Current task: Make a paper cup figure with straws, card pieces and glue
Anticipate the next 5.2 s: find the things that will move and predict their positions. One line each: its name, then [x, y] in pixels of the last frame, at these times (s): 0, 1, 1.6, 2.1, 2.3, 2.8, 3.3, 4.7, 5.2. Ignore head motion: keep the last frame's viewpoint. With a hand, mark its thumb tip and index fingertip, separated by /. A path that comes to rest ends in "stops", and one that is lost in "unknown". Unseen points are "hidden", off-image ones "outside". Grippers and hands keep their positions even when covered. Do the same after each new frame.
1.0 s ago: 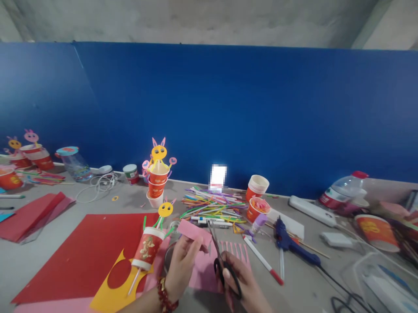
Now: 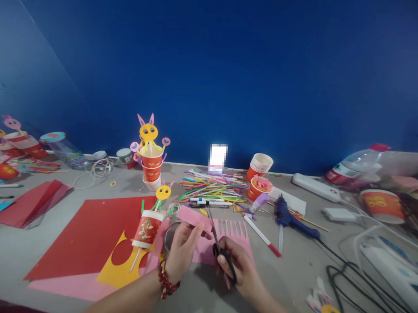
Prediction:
pink card strip: [195, 218] [194, 213] [195, 212] [197, 210] [197, 210] [199, 209] [203, 208] [219, 215] [221, 219]
left hand: [203, 223]/[205, 229] [202, 220]/[203, 226] [200, 219]/[202, 223] [197, 217]/[196, 227] [198, 215]/[195, 227] [196, 213]/[193, 225] [198, 216]/[199, 224] [205, 220]/[202, 230] [202, 219]/[201, 228]
right hand: [217, 254]/[221, 259] [217, 256]/[225, 261] [219, 255]/[226, 260] stops

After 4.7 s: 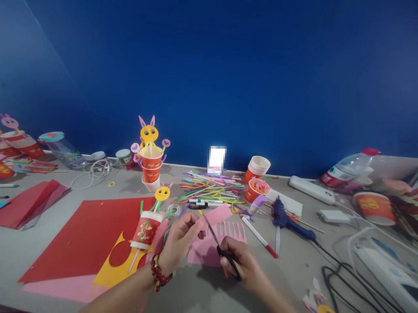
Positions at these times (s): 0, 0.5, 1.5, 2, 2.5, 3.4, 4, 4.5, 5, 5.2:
pink card strip: [218, 216] [220, 220] [221, 227] [223, 234] [222, 237] [218, 238] [219, 240] [217, 240] stops

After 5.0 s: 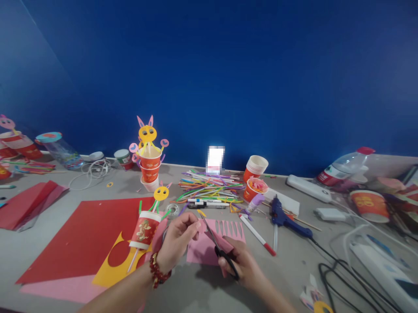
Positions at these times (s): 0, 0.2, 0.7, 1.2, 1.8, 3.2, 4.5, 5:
black-handled scissors: [219, 249] [219, 249] [218, 249] [218, 250] [218, 251] [217, 253] [221, 249] [233, 234]
right hand: [216, 259]/[220, 261] [217, 257]/[217, 260] [216, 257]/[222, 265] [216, 260]/[222, 265] [216, 260]/[221, 265] [214, 263]/[222, 265] [220, 256]/[230, 255] [227, 232]/[237, 239]

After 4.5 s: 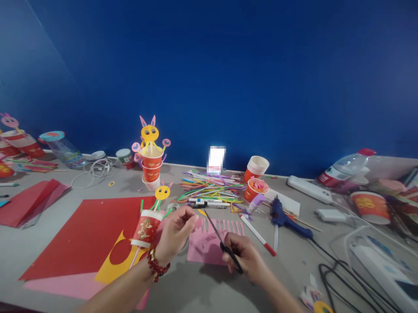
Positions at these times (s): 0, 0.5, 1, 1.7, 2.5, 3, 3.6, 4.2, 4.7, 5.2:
black-handled scissors: [223, 246] [234, 231] [252, 251] [254, 258] stops
small pink card circle: [199, 222] [201, 223] [207, 227] [212, 267] [219, 265] [217, 270] stops
white marker with blue tip: hidden hidden hidden hidden hidden hidden hidden hidden [222, 261] outside
left hand: [197, 215]/[195, 223] [200, 216]/[196, 227] [206, 225]/[205, 229] [216, 259]/[215, 263] [213, 266]/[222, 259] [202, 272]/[206, 273] [206, 270]/[210, 275] [196, 258]/[203, 260] [195, 256]/[203, 257] unknown
right hand: [222, 255]/[231, 254] [228, 231]/[238, 239] [258, 255]/[261, 257] [265, 268]/[267, 267] [230, 290]/[218, 275] [252, 270]/[241, 262] [207, 204]/[207, 206] [201, 187]/[200, 185] [218, 276]/[209, 261] [262, 311]/outside

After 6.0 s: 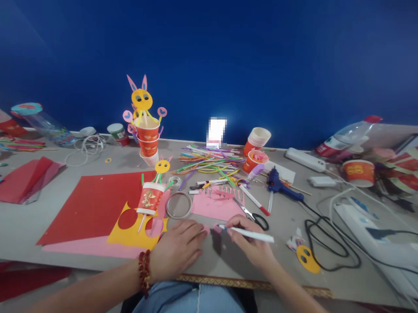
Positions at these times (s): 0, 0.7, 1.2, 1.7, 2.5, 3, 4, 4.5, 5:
white marker with blue tip: [248, 233] [230, 233] stops
right hand: [228, 228]/[226, 232] [216, 228]/[216, 233] [214, 228]/[214, 234] [214, 228]/[214, 234] [217, 227]/[217, 233] [216, 228]/[216, 234] [215, 230]/[215, 236] [218, 229]/[217, 234] [217, 226]/[217, 232]

